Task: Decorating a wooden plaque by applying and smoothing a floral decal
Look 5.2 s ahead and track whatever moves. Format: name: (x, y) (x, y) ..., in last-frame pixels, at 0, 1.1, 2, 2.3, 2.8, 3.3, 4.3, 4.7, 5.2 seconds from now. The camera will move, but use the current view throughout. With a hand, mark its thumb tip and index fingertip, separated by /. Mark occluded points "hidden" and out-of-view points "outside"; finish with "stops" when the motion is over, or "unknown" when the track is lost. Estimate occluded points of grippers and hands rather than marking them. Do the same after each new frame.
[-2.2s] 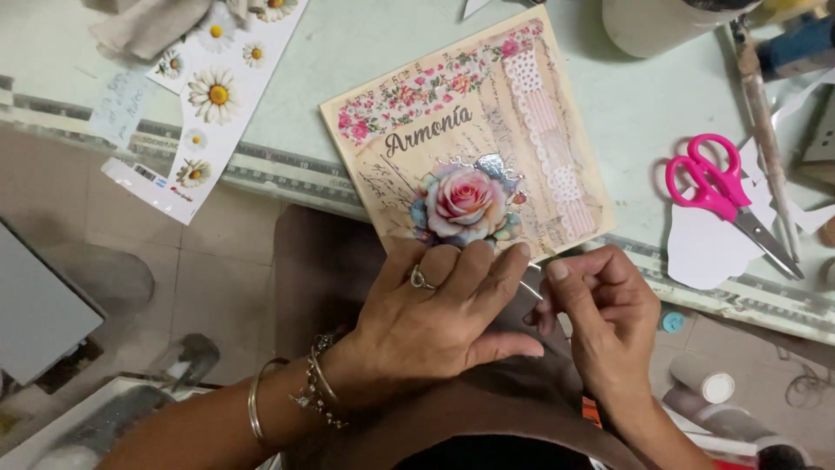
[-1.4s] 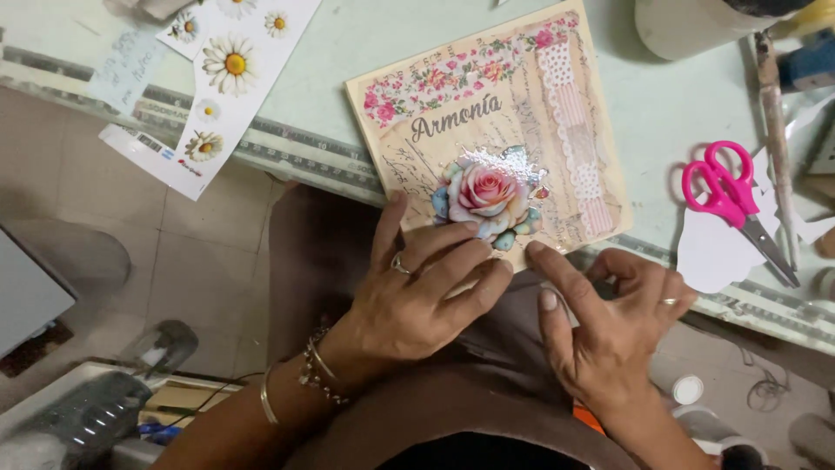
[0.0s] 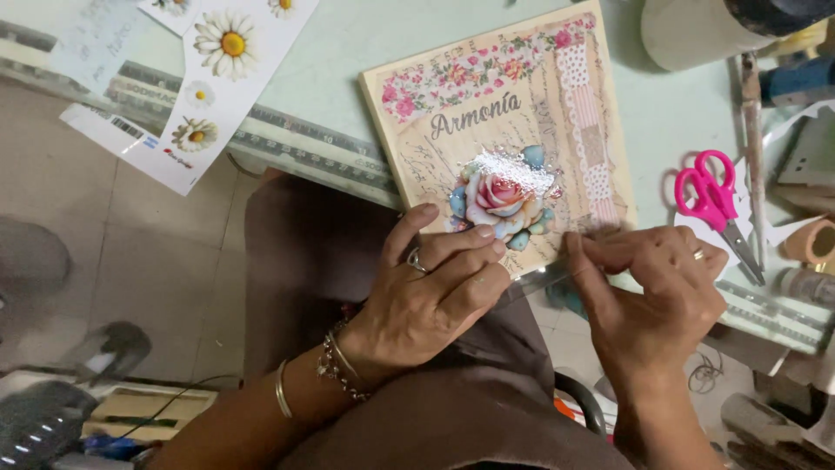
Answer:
square wooden plaque with rose decal: (498, 144) (500, 150) (502, 147) (502, 145) (501, 144) (514, 142) (517, 145) (518, 145) (522, 150)
clear plastic transfer film: (545, 274) (549, 273) (567, 270) (570, 273) (578, 267) (701, 280) hidden hidden hidden
left hand: (507, 268)/(503, 273) (492, 267)/(502, 272) (498, 264)/(504, 267) (498, 263)/(504, 265) (497, 262)/(505, 264) (498, 263)/(518, 260) (508, 265)/(531, 262) (512, 263)/(534, 260) (540, 270)/(583, 246)
right hand: (572, 228)/(589, 260) (516, 301)/(537, 300) (586, 260)/(590, 274) (592, 255)/(603, 268) (605, 249)/(617, 257) (777, 271)/(780, 278) (605, 295)/(601, 307) (557, 364)/(559, 363) (522, 385)/(505, 364)

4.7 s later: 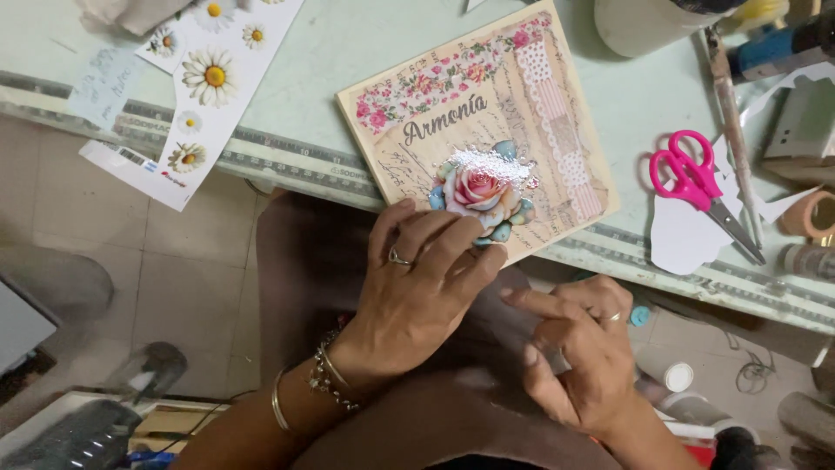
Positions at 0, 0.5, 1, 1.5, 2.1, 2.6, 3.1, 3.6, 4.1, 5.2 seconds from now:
square wooden plaque with rose decal: (478, 144) (483, 148) (485, 153) (485, 153) (485, 153) (485, 153) (485, 153) (487, 156) (435, 154) (437, 167)
clear plastic transfer film: hidden hidden hidden (470, 412) (477, 430) (460, 416) (491, 357) (512, 384) hidden hidden
left hand: (481, 255)/(498, 249) (511, 260)/(545, 232) (461, 332)/(459, 318) (450, 414)/(443, 405) (429, 432)/(435, 422) (428, 441)/(417, 429) (400, 409)/(397, 387) (404, 263)/(423, 246) (449, 291)/(441, 255) (468, 254)/(440, 209)
right hand: (529, 347)/(536, 348) (500, 372)/(483, 353) (524, 351)/(528, 344) (495, 423)/(493, 412) (519, 427)/(521, 414) (496, 403)/(493, 380) (537, 356)/(528, 335) (529, 377)/(526, 386) (517, 383)/(532, 389) (506, 341)/(492, 335)

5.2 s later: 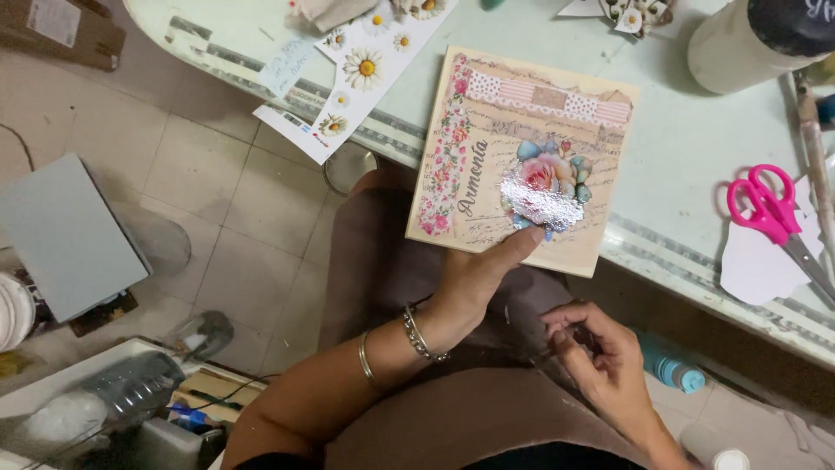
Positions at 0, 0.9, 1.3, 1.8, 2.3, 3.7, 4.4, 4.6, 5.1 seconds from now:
square wooden plaque with rose decal: (522, 162) (532, 148) (519, 152) (522, 151) (518, 150) stops
left hand: (538, 237)/(519, 197) (507, 245)/(510, 214) (505, 257)/(509, 224) (507, 268)/(508, 231) (508, 265)/(510, 228) (499, 258)/(508, 222) (496, 254)/(503, 214) (494, 253)/(503, 209) (491, 259)/(508, 230)
right hand: (557, 330)/(544, 324) (743, 170)/(736, 168) (610, 251)/(629, 221) (545, 217)/(553, 223) (529, 210)/(544, 224) (503, 270)/(513, 226) (510, 252)/(502, 220) (507, 254)/(499, 221) (511, 256)/(510, 200)

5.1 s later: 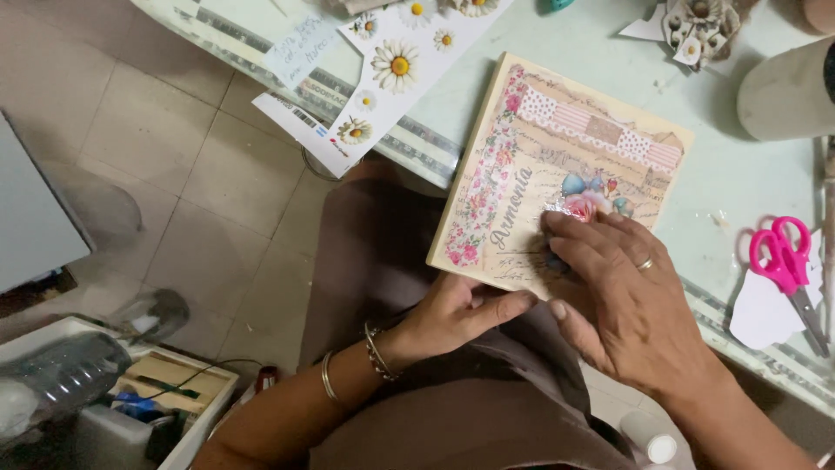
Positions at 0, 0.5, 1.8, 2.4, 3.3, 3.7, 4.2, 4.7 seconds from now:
square wooden plaque with rose decal: (560, 185) (558, 191) (556, 188) (563, 188) (599, 203) stops
left hand: (525, 301)/(539, 265) (528, 303)/(545, 264) (526, 302)/(535, 246) (487, 284)/(498, 244) (552, 344)/(559, 357) (468, 328)/(447, 381) (374, 352)/(368, 373) (218, 429)/(280, 350)
right hand: (555, 306)/(557, 244) (586, 257)/(579, 209) (540, 267)/(529, 237) (575, 307)/(591, 295) (759, 347)/(766, 355) outside outside outside

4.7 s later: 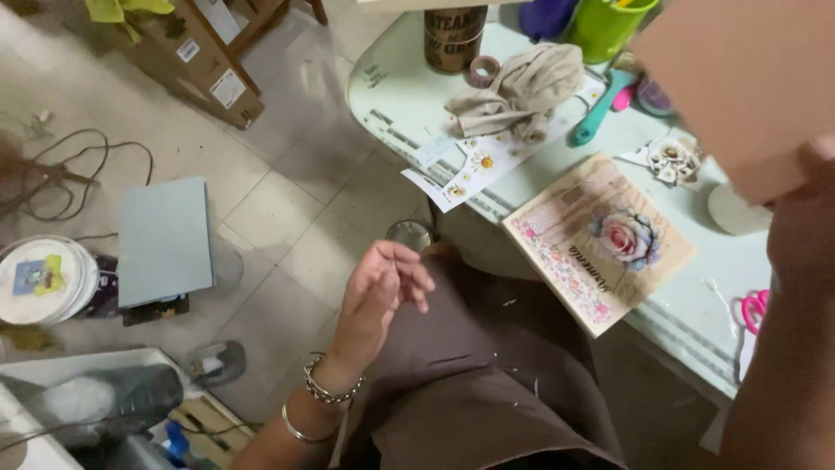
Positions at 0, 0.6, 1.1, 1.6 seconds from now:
peach square wooden box: (744, 85) (413, 228) (348, 185) (470, 220)
left hand: (393, 273)/(415, 264) (368, 279)/(370, 237) (322, 240)/(322, 206) (402, 266)/(423, 222)
right hand: (796, 163)/(799, 179) (482, 265)/(462, 275) (507, 341)/(507, 325) (577, 318)/(652, 289)

